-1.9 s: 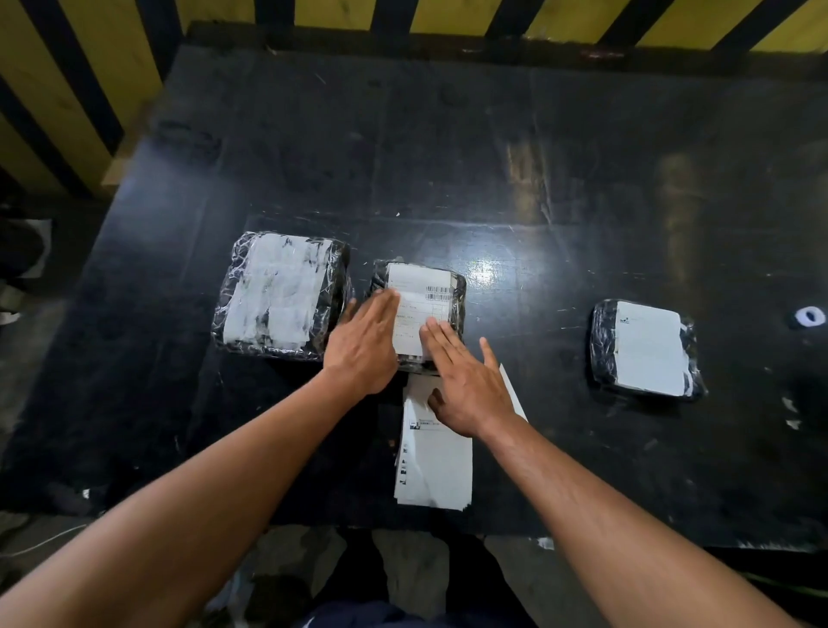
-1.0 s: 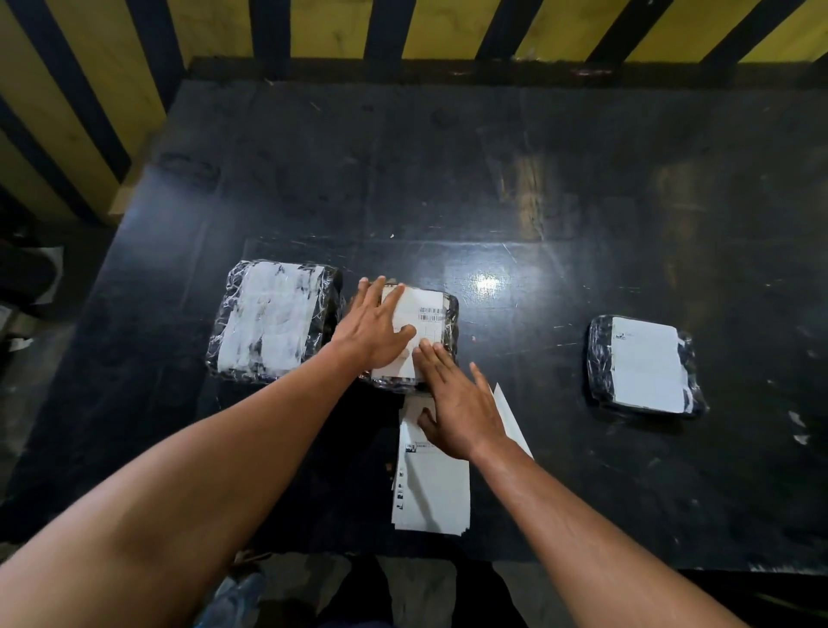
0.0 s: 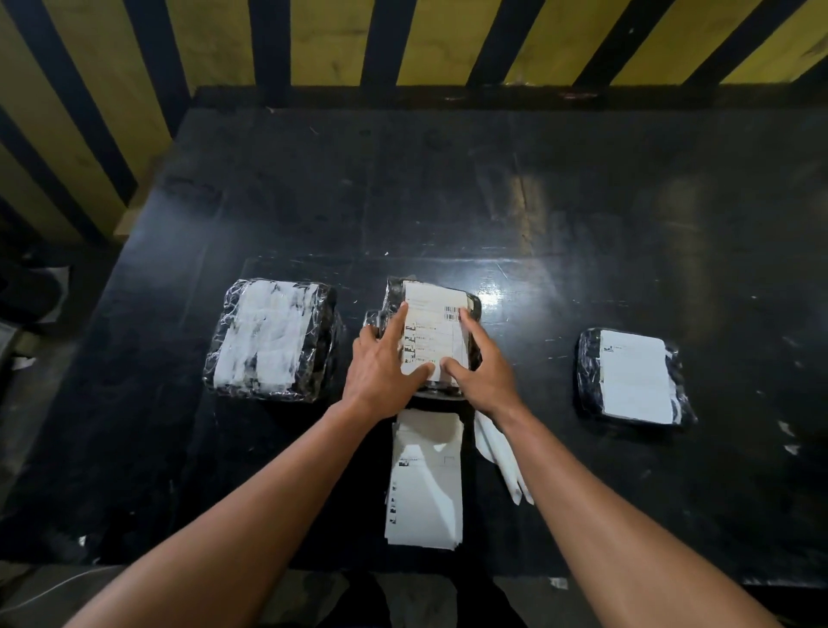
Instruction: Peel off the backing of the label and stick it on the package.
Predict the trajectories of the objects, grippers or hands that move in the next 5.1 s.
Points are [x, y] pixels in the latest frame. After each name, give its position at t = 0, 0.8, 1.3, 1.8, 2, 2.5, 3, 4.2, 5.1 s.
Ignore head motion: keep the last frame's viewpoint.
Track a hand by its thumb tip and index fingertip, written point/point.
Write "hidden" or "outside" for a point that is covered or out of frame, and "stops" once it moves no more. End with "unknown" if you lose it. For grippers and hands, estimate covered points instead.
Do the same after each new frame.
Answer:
black plastic-wrapped package: [432, 337] [643, 361] [664, 368] [658, 372] stops
white shipping label: hidden hidden hidden [426, 484] [426, 484] [431, 482] [449, 481] [434, 461] [421, 453]
left hand: [427, 366]/[400, 300] [635, 398]/[623, 336] [549, 414]/[545, 363] [393, 486]/[384, 445] [398, 500]/[398, 455] [396, 498]/[399, 448] [394, 496]/[403, 447] [424, 446]/[427, 416] [404, 431]/[416, 408]
right hand: [444, 363]/[463, 310] [666, 387]/[686, 343] [635, 397]/[646, 352] [451, 493]/[447, 452] [442, 497]/[444, 462] [454, 478]/[458, 448] [473, 477]/[474, 451] [478, 424]/[472, 409] [490, 410]/[483, 394]

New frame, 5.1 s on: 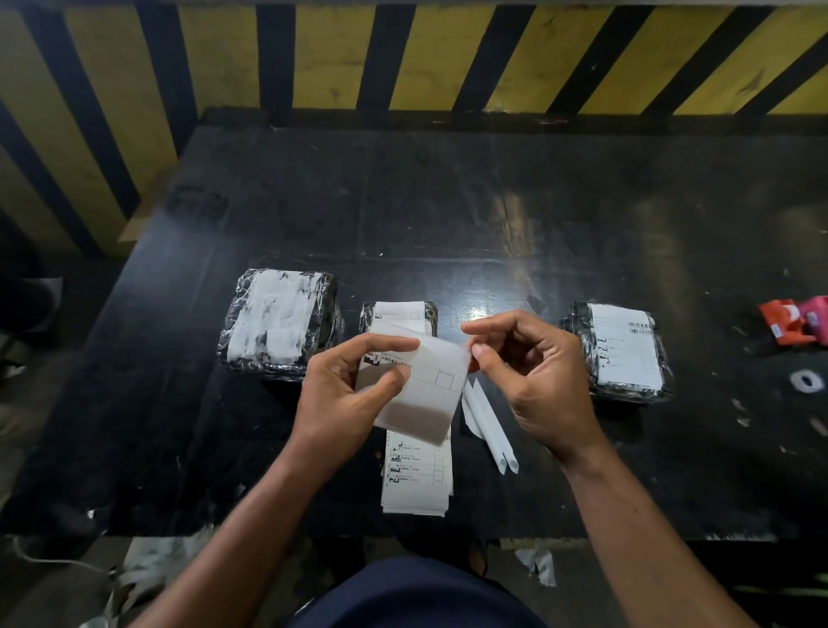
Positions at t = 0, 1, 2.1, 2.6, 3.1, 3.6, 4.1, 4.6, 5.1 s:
white shipping label: [417, 386] [459, 392] [394, 360] [376, 378] [413, 439] [421, 435] [425, 419] [425, 406] [415, 384]
white label backing sheet: hidden hidden [461, 368] [546, 387] [495, 419] [496, 416] [509, 422] stops
left hand: [402, 369]/[413, 346] [445, 381]/[432, 354] [356, 360]/[351, 337] [334, 365]/[332, 342] [390, 415]/[393, 394] [413, 419]/[405, 377] [419, 406]/[407, 378] [400, 404]/[390, 381] [393, 388]/[395, 375]
right hand: [473, 347]/[467, 330] [439, 365]/[455, 351] [490, 372]/[500, 346] [572, 387]/[571, 360] [519, 417]/[503, 401] [500, 426]/[491, 412] [433, 429]/[442, 389] [460, 396]/[467, 385] [443, 383]/[441, 363]

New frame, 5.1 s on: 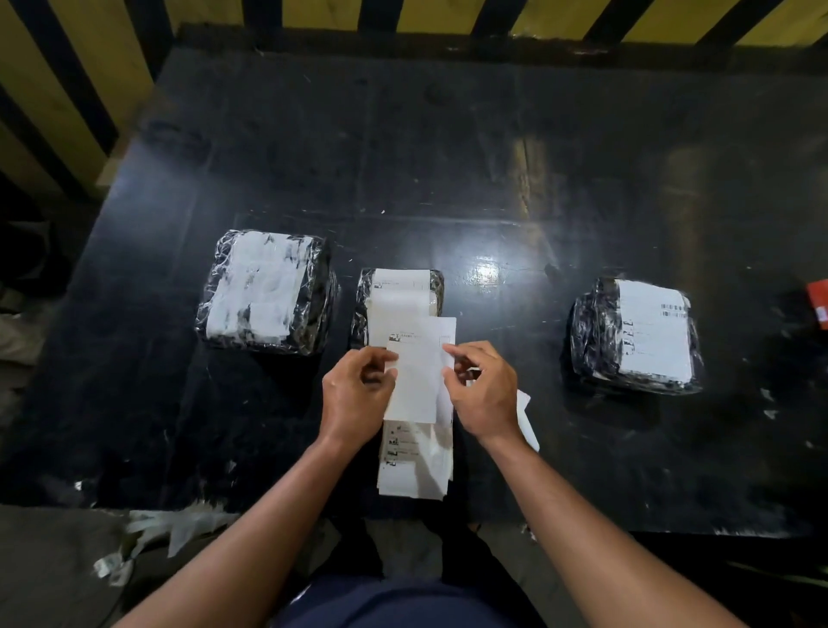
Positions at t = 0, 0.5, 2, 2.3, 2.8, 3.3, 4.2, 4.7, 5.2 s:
white shipping label: [417, 369] [402, 312] stops
left hand: [392, 373]/[394, 359] [377, 311]/[381, 299] [383, 343]/[386, 311] [383, 341]/[379, 304] [384, 339]/[379, 302] [384, 339]/[380, 303] [382, 340]/[380, 301] [366, 397]/[370, 343] [381, 358]/[381, 319]
right hand: [448, 369]/[446, 347] [427, 309]/[424, 292] [389, 309]/[395, 274] [415, 302]/[428, 266] [410, 318]/[414, 292] [410, 347]/[414, 311] [413, 378]/[415, 331] stops

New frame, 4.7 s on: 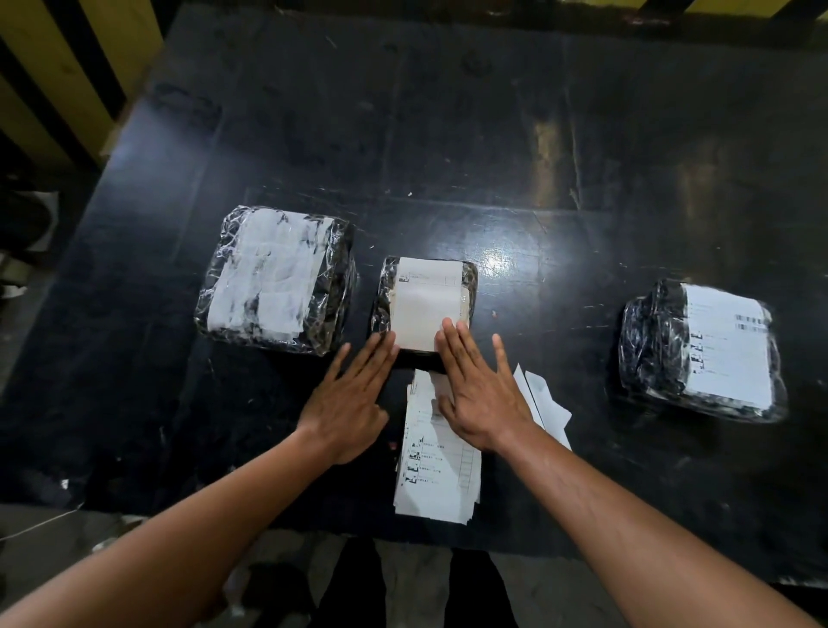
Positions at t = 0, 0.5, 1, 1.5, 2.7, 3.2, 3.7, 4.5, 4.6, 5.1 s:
black plastic-wrapped package: [427, 306] [427, 306] [427, 306] [427, 306] [664, 308] [759, 351] [768, 355] stops
white shipping label: [427, 304] [427, 304] [427, 304] [427, 304] [669, 309] [772, 353] stops
left hand: [385, 403]/[391, 343] [404, 361]/[405, 316] [417, 327]/[410, 280] [423, 292]/[405, 252] [649, 353]/[635, 273] [737, 401]/[745, 327] [534, 404]/[535, 344] [411, 466]/[415, 418] stops
right hand: [439, 388]/[444, 330] [439, 385]/[442, 325] [440, 387]/[443, 323] [443, 384]/[442, 323] [687, 348]/[719, 291] [773, 400]/[806, 343] [664, 407]/[673, 348] [463, 458]/[468, 438] [465, 454]/[471, 439] [476, 449]/[477, 430]

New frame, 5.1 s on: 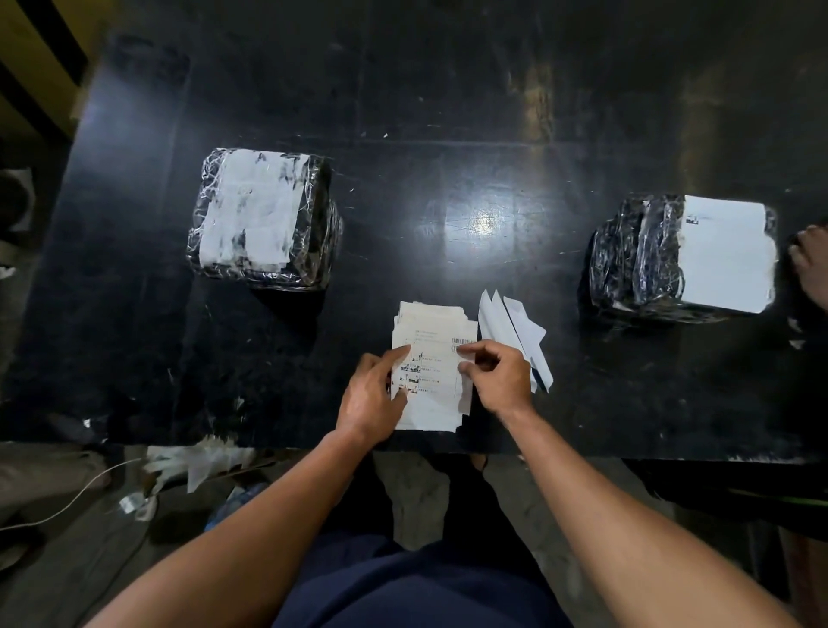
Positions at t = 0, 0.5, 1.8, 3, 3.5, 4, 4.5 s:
white shipping label with barcodes: [435, 369] [445, 368] [416, 280] [406, 263] [407, 262] [410, 264] [426, 256]
left hand: [401, 388]/[403, 344] [401, 389]/[406, 343] [402, 267]/[407, 225] [377, 243]/[392, 205] [377, 243]/[396, 208] [380, 249]/[400, 213] [419, 258]/[415, 214]
right hand: [460, 368]/[460, 351] [462, 364]/[469, 351] [473, 249]/[476, 227] [500, 209]/[508, 167] [502, 212]/[502, 174] [497, 224]/[501, 182] [476, 239]/[495, 208]

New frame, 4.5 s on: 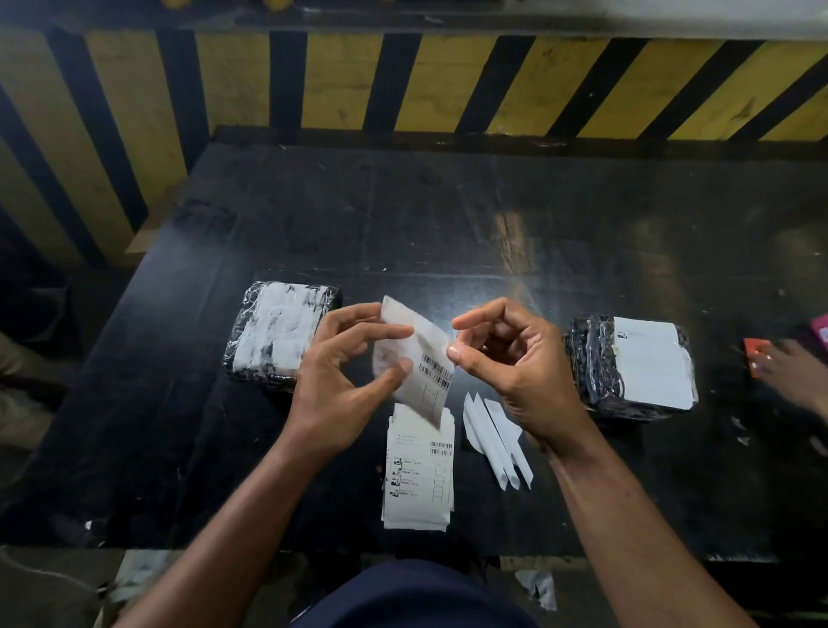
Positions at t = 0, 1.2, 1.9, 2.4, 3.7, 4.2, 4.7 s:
white shipping label with barcodes: [415, 360] [420, 366] [397, 368] [386, 397] [422, 412] [416, 396] [375, 391]
white label backing sheet: hidden [445, 385] [457, 363] [578, 383] [510, 433] stops
left hand: [411, 362]/[408, 333] [396, 354]/[402, 335] [377, 369]/[366, 339] [356, 387]/[346, 357] [416, 416]/[403, 380] [387, 402]/[369, 375] [342, 394]/[343, 377]
right hand: [447, 349]/[457, 331] [433, 353]/[438, 330] [485, 363]/[491, 345] [586, 386]/[592, 363] [413, 447]/[421, 411] [448, 388]/[456, 373] [405, 378]/[403, 368]

